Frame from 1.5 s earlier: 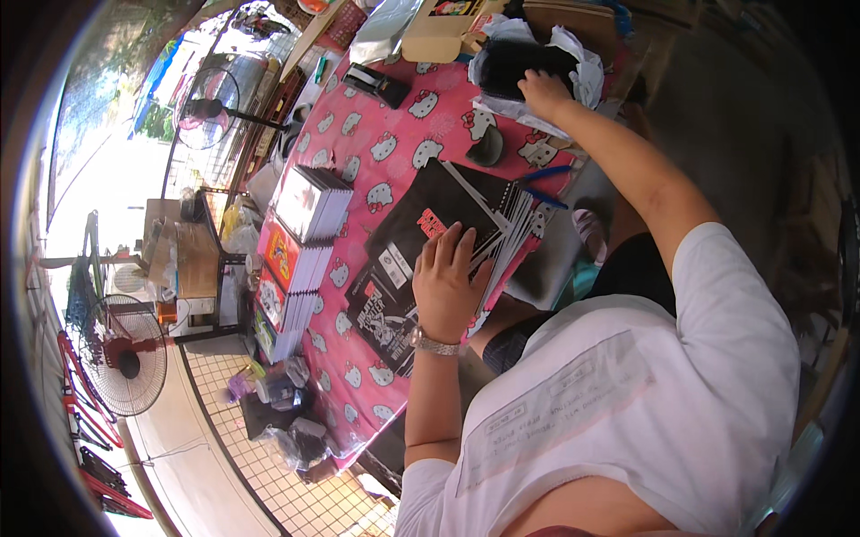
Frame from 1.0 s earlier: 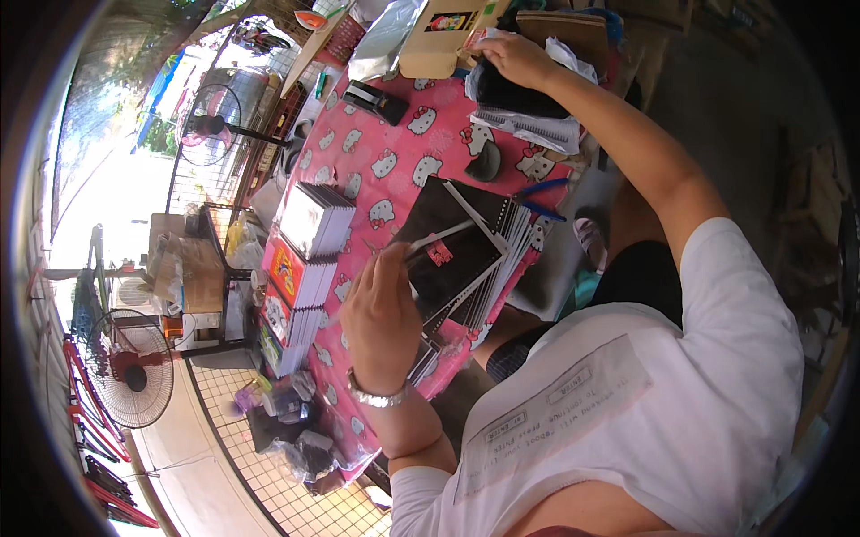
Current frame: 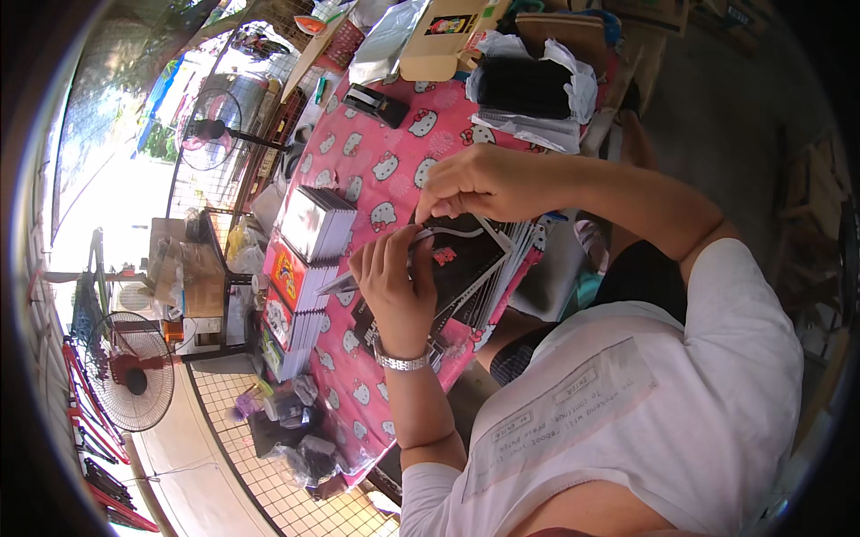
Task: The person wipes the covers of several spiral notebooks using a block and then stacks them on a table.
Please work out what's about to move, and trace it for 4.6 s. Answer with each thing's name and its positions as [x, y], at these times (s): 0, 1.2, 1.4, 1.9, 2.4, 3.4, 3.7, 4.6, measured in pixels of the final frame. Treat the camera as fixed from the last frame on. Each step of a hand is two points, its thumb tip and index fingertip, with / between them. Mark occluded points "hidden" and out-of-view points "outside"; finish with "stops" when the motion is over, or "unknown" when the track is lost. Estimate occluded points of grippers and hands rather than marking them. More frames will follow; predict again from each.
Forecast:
black Jiujitsu notebook: [410, 252] [413, 251] [413, 259] [419, 231] [418, 239] [415, 233] [415, 232] [423, 223]
dark green block: hidden [482, 163] [437, 149] [429, 193] [417, 191] [396, 205] [380, 213] [351, 208]
black spiral coil: [450, 219] [538, 199] [534, 197] [507, 161] [528, 196] [484, 192] [468, 191] [435, 183]
left hand: [422, 242]/[414, 228] [416, 246]/[393, 240] [434, 250]/[396, 249] [441, 221]/[402, 217] [441, 235]/[401, 225] [404, 243]/[373, 236] [405, 241]/[370, 238] [372, 249]/[358, 248]
right hand: [442, 221]/[430, 221] [482, 182]/[477, 166] [444, 169]/[446, 153] [413, 184]/[397, 188] [410, 216]/[400, 208] [373, 220]/[369, 218] [385, 228]/[379, 209] [338, 224]/[344, 229]

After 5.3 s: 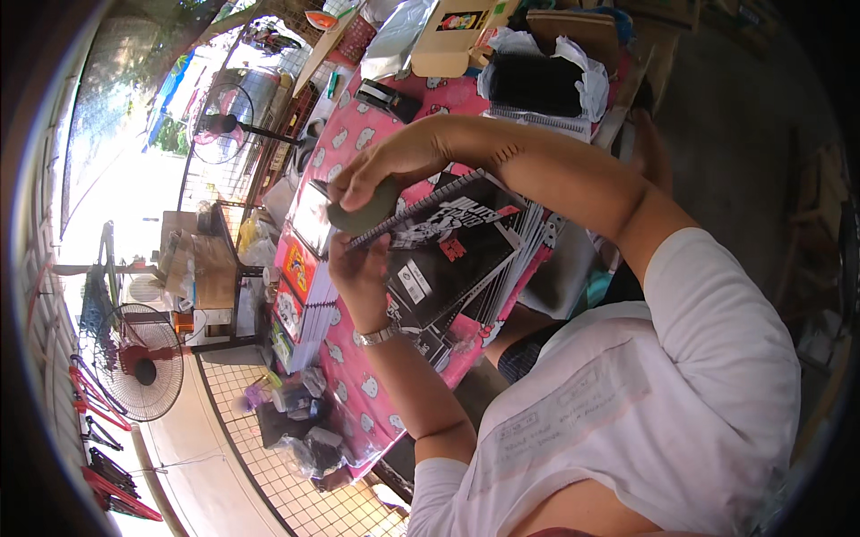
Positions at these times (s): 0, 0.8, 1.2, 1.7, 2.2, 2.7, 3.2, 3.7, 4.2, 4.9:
black Jiujitsu notebook: [433, 222] [424, 186] [420, 196] [418, 187] [420, 187] [421, 181] [325, 333] [400, 306] stops
dark green block: [363, 205] hidden hidden [501, 158] stops
blue-handled pliers: [550, 197] [550, 197] [550, 197] [550, 197] [515, 152] [404, 262] [524, 151] [553, 196] stops
black spiral coil: [430, 200] [391, 167] [385, 164] [378, 173] [383, 177] [392, 176] [328, 328] hidden hidden hidden
black spiral coil: hidden hidden hidden hidden hidden hidden hidden hidden [530, 76] [470, 160]
left hand: [383, 233]/[362, 233] [377, 232]/[377, 231] [375, 238]/[373, 236] [363, 244]/[357, 239] [360, 243]/[372, 240] [381, 256]/[369, 239] [285, 363]/[279, 350] [371, 281]/[359, 269] [485, 287]/[482, 258] [425, 242]/[431, 208]
right hand: [341, 204]/[348, 222] [384, 222]/[373, 209] [366, 227]/[367, 223] [469, 125]/[472, 113] [513, 181]/[511, 146] [419, 276]/[402, 246] [529, 165]/[524, 143] [539, 86]/[537, 76] [532, 81]/[528, 75] [463, 169]/[429, 160]

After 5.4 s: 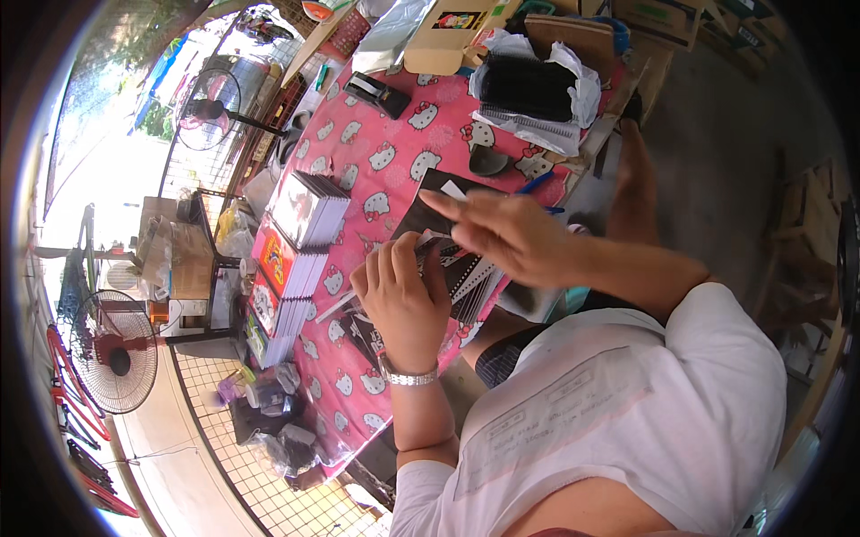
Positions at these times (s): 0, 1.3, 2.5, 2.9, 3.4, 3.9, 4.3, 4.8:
black Jiujitsu notebook: [417, 266] [412, 239] [418, 226] [417, 241] [406, 260] [411, 238] stops
dark green block: [488, 161] hidden hidden [478, 156] [418, 147] [428, 179] [416, 195] [408, 207]
black spiral coil: [454, 236] [436, 206] [441, 194] [482, 229] [529, 206] [533, 186] [508, 178] [504, 185]
left hand: [428, 253]/[414, 235] [422, 224]/[405, 219] [426, 211]/[413, 186] [437, 215]/[415, 209] [441, 241]/[395, 248] [438, 227]/[397, 222] [436, 229]/[397, 215] [438, 230]/[388, 218]
right hand: [458, 251]/[432, 207] [447, 214]/[428, 202] [442, 190]/[428, 175] [475, 163]/[481, 149] [434, 157]/[414, 147] [439, 188]/[400, 204] [422, 202]/[387, 212] [416, 206]/[383, 209]

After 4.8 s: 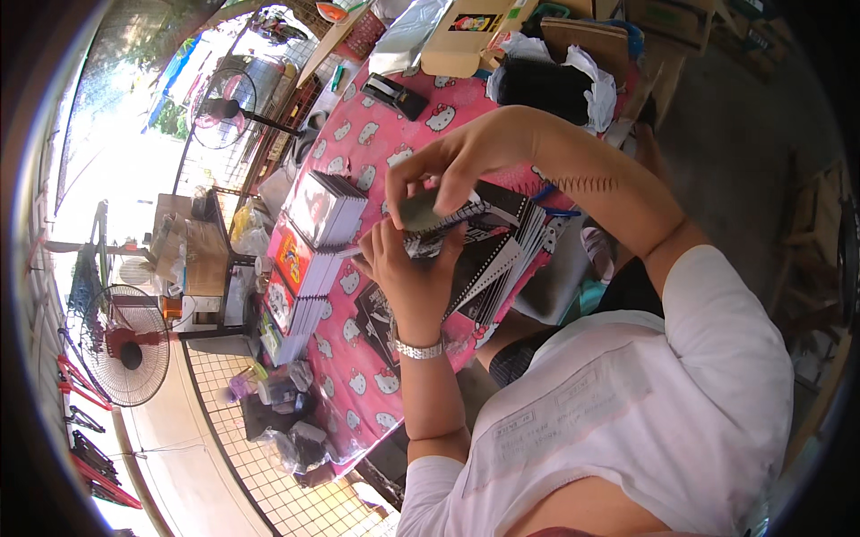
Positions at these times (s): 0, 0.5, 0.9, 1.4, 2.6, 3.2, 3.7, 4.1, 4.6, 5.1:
black Jiujitsu notebook: [427, 239] [425, 239] [435, 233] [443, 230] [411, 205] [414, 197] [409, 199] [394, 321] [384, 312] [384, 312]
black Jiujitsu notebook: [470, 255] [470, 255] [470, 255] [470, 255] [470, 255] [470, 255] [470, 255] [470, 255] [450, 241] [441, 235]
dark green block: [430, 209] [401, 218] [401, 212] [384, 213] [504, 158] stops
blue-handled pliers: [551, 201] [551, 201] [551, 201] hidden [553, 212] [403, 277] [411, 274] [540, 184] [551, 185] [551, 185]
black spiral coil: [524, 189] [487, 199] [492, 197] [463, 196] [396, 186] [400, 181] [391, 192] hidden hidden hidden
black spiral coil: hidden hidden hidden hidden hidden hidden hidden hidden [535, 99] [477, 42]
left hand: [458, 233]/[409, 220] [428, 243]/[388, 238] [436, 239]/[394, 233] [396, 247]/[381, 243] [375, 246]/[376, 247] [379, 252]/[372, 242] [371, 273]/[365, 260] [380, 358]/[375, 354] [499, 279]/[484, 250] [429, 226]/[429, 209]
right hand: [439, 209]/[405, 211] [404, 224]/[377, 227] [405, 208]/[376, 219] [397, 234]/[377, 229] [554, 216]/[545, 188] [437, 286]/[405, 245] [431, 289]/[418, 259] [537, 189]/[540, 170] [538, 113]/[538, 109] [506, 56]/[508, 51]

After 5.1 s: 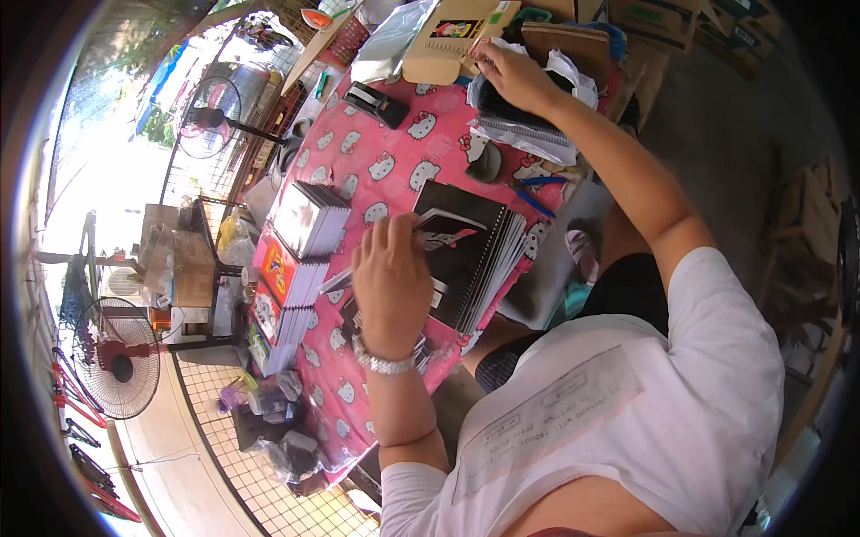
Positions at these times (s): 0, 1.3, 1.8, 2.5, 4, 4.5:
dark green block: [485, 164] hidden hidden hidden [476, 166] [440, 222]
black spiral coil: [454, 50] [456, 210] [455, 208] [451, 215] [524, 219] [544, 202]
left hand: [405, 239]/[405, 222] [437, 235]/[431, 225] [436, 230]/[430, 219] [437, 228]/[427, 206] [442, 252]/[408, 245] [438, 252]/[405, 252]
right hand: [483, 63]/[485, 58] [479, 201]/[444, 208] [477, 199]/[444, 208] [461, 223]/[437, 196] [481, 181]/[467, 164] [458, 219]/[421, 225]

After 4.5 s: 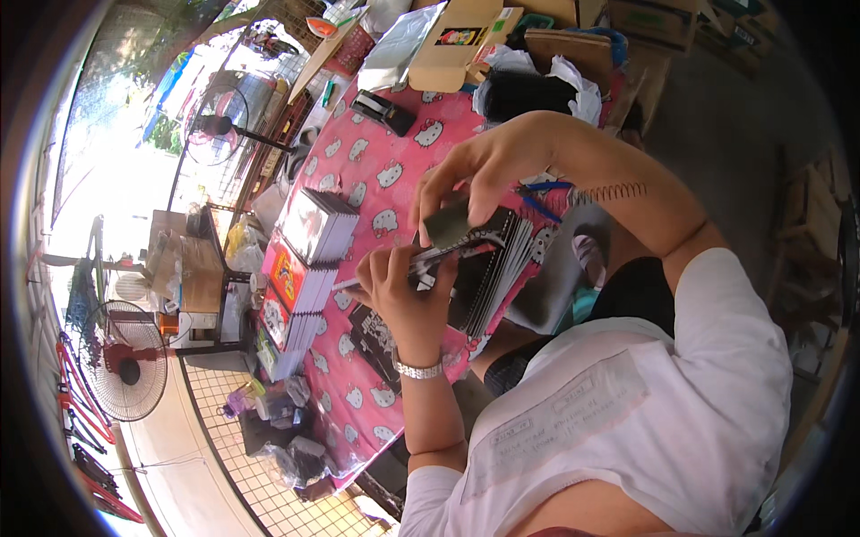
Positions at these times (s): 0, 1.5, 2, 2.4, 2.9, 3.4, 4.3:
black Jiujitsu notebook: [430, 262] [431, 261] [442, 243] [442, 245] [442, 245] [459, 247] [430, 231]
dark green block: [450, 223] [415, 239] [424, 227] [416, 226] [398, 219] [398, 217] hidden
black spiral coil: [551, 204] [480, 240] [499, 209] [479, 218] [461, 213] [462, 213] [396, 216]
left hand: [447, 255]/[415, 255] [418, 270]/[387, 263] [432, 254]/[399, 252] [430, 253]/[396, 250] [404, 255]/[377, 256] [415, 261]/[384, 265] [381, 280]/[378, 282]
right hand: [467, 221]/[431, 228] [403, 228]/[393, 237] [428, 241]/[417, 232] [408, 227]/[399, 232] [385, 209]/[379, 215] [398, 241]/[388, 236] [496, 181]/[490, 150]

